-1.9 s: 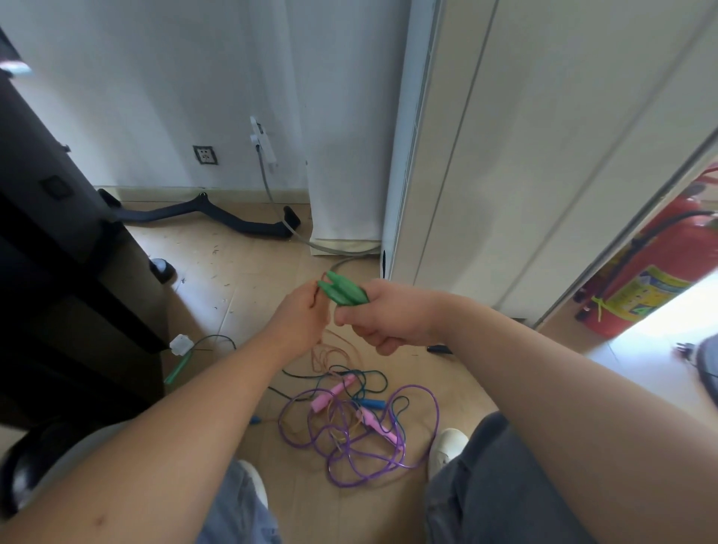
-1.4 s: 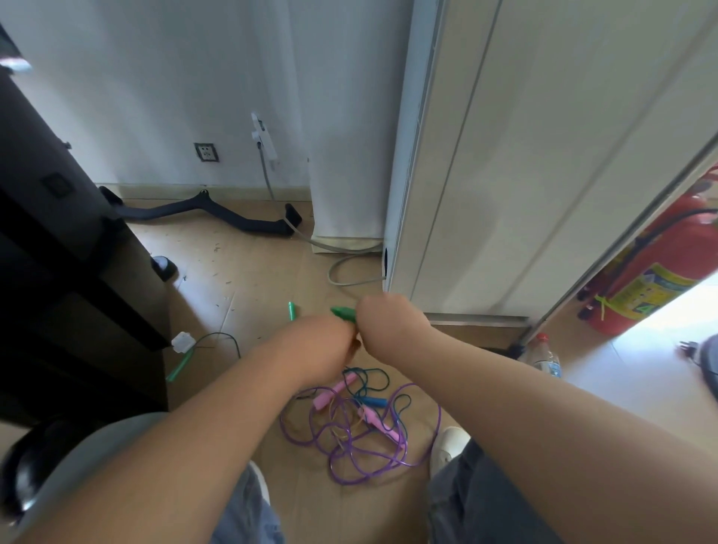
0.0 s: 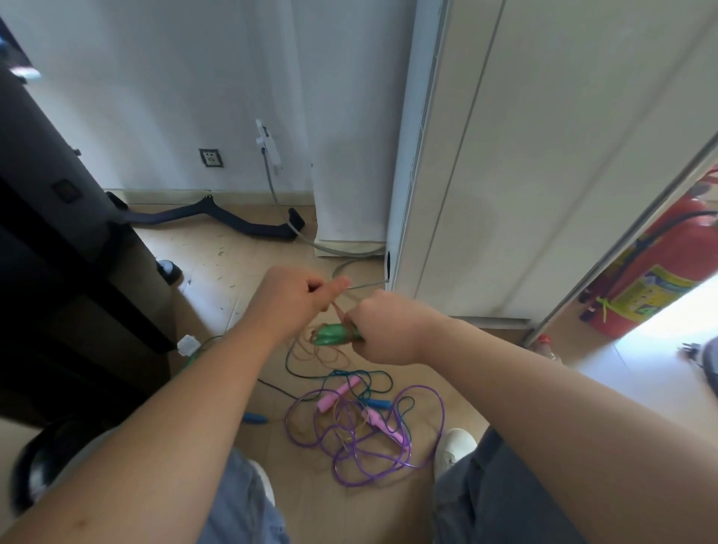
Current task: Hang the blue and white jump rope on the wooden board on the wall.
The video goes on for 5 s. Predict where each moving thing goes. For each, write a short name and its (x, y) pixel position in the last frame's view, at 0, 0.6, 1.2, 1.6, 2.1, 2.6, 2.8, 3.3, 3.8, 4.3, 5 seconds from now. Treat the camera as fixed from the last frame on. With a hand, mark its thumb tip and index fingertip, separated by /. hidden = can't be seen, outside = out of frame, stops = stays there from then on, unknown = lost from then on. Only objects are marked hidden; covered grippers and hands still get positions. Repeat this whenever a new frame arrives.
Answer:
orange jump rope with green handles: (335, 333) (376, 299) (364, 274) (375, 303) (346, 321) (392, 284) (379, 315) (356, 283) (349, 347) (373, 277) (348, 301)
left hand: (350, 277)/(325, 309) (388, 307)/(365, 325) (352, 290)/(348, 320) (387, 331)/(366, 341) (353, 288)/(333, 322) (375, 318)/(359, 351) (389, 319)/(370, 343) (345, 286)/(343, 320) (377, 303)/(344, 326) (363, 296)/(358, 326) (332, 294)/(329, 323)
right hand: (357, 333)/(362, 336) (389, 309)/(389, 313) (371, 291)/(361, 260) (382, 317)/(382, 314) (354, 333)/(351, 320) (408, 297)/(407, 295) (390, 326)/(384, 334) (366, 303)/(360, 303) (375, 347)/(382, 353) (388, 299)/(381, 299) (359, 320)/(367, 324)

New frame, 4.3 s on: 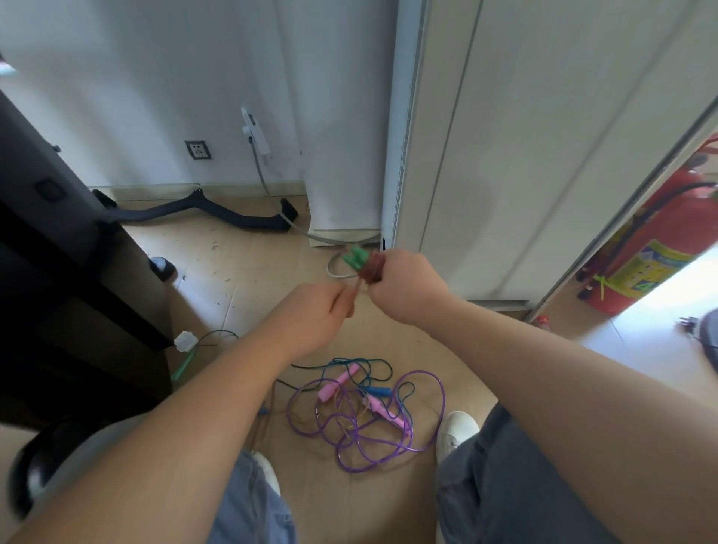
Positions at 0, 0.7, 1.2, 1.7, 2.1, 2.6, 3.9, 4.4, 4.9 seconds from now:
orange jump rope with green handles: (366, 264) (341, 290) (367, 304) (340, 311) (366, 276) (347, 285) (353, 294) (349, 292) (360, 301)
left hand: (355, 284)/(352, 314) (325, 283)/(323, 312) (378, 324)/(347, 333) (343, 272)/(337, 310) (347, 286)/(360, 286) (334, 274)/(341, 264) (344, 265)/(348, 248) (343, 262)/(348, 241) (351, 275)/(354, 262)
right hand: (382, 286)/(375, 286) (353, 308)/(361, 312) (375, 316)/(381, 317) (351, 326)/(358, 325) (382, 292)/(372, 288) (333, 296)/(343, 257) (363, 266)/(353, 258) (376, 275)/(346, 265) (375, 271)/(356, 274)

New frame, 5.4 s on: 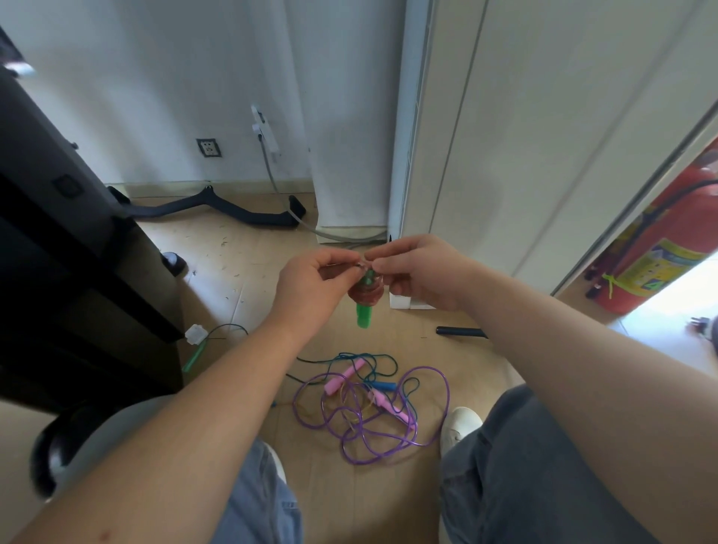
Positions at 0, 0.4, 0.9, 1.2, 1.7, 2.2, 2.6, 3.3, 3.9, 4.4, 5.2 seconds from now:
orange jump rope with green handles: (366, 293) (365, 298) (371, 300) (378, 305) (376, 311) (379, 305) (405, 318) (398, 322) (399, 327) (404, 339) (363, 273)
left hand: (361, 269)/(361, 252) (365, 275)/(365, 267) (368, 276)/(366, 269) (371, 286)/(375, 272) (368, 282)/(376, 273) (354, 275)/(358, 280) (350, 276)/(348, 281) (340, 282)/(334, 275) (345, 290)/(353, 274) (352, 287)/(357, 279) (349, 247)/(351, 240)
right hand: (375, 271)/(365, 264) (380, 282)/(374, 283) (382, 285)/(371, 285) (384, 290)/(373, 289) (378, 291)/(374, 281) (369, 288)/(354, 279) (371, 296)/(372, 294) (359, 304)/(354, 288) (356, 311)/(347, 304) (359, 315)/(364, 316) (348, 241)/(354, 243)

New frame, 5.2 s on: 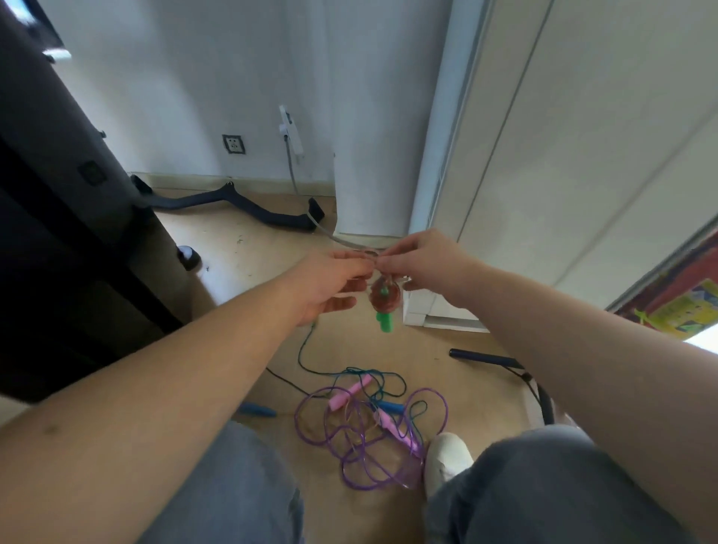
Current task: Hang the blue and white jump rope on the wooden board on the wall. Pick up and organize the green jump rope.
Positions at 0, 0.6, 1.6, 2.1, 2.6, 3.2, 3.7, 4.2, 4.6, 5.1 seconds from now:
orange jump rope with green handles: (385, 296) (347, 241) outside outside outside outside outside outside stops
left hand: (372, 267)/(375, 259) (335, 165)/(342, 169) outside outside outside outside outside outside outside outside
right hand: (372, 261)/(378, 262) (337, 171)/(340, 175) outside outside outside outside outside outside outside outside

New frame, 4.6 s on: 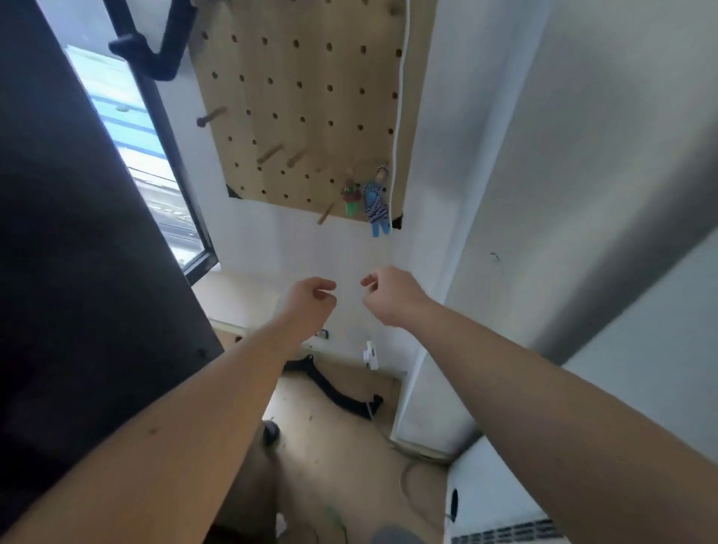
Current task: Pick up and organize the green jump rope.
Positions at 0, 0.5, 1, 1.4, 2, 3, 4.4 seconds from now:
left hand: (329, 295)/(333, 282) (386, 416)/(387, 389) outside outside outside outside outside
right hand: (374, 290)/(365, 283) (436, 419)/(428, 396) outside outside outside outside outside

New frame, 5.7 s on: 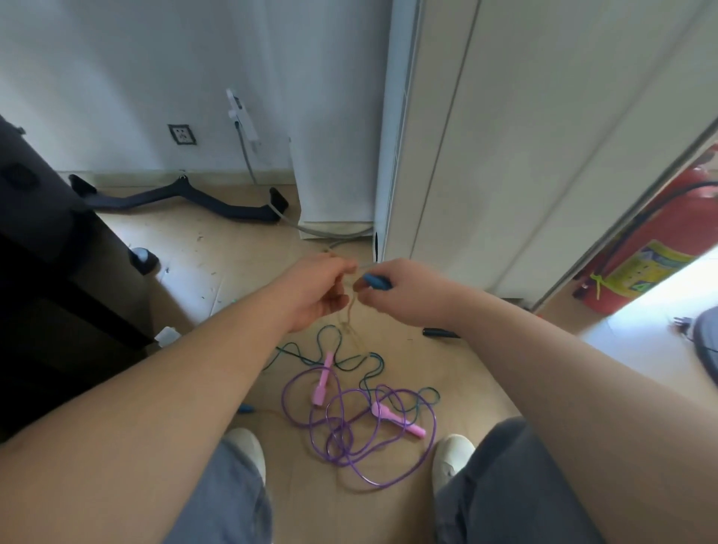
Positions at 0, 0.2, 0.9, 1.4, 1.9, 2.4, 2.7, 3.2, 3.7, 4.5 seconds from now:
tan jump rope with blue handles: (368, 287) (382, 255) (398, 250) (383, 271) (361, 269) (385, 278) (385, 276) (393, 265) (396, 270) (392, 265)
left hand: (356, 264)/(356, 269) (348, 259)/(355, 263) (382, 268)/(373, 258) (349, 257)/(360, 247) (350, 237)/(357, 227) (343, 299)/(330, 275) (355, 331)/(339, 300) (347, 307)/(342, 302) (346, 324)/(370, 329) (348, 255)/(364, 238)
right hand: (357, 292)/(363, 294) (377, 245)/(375, 257) (399, 202)/(378, 203) (378, 273)/(374, 270) (346, 269)/(352, 277) (372, 233)/(364, 247) (377, 218)/(367, 232) (392, 210)/(381, 223) (392, 208)/(380, 223) (373, 263)/(373, 257)

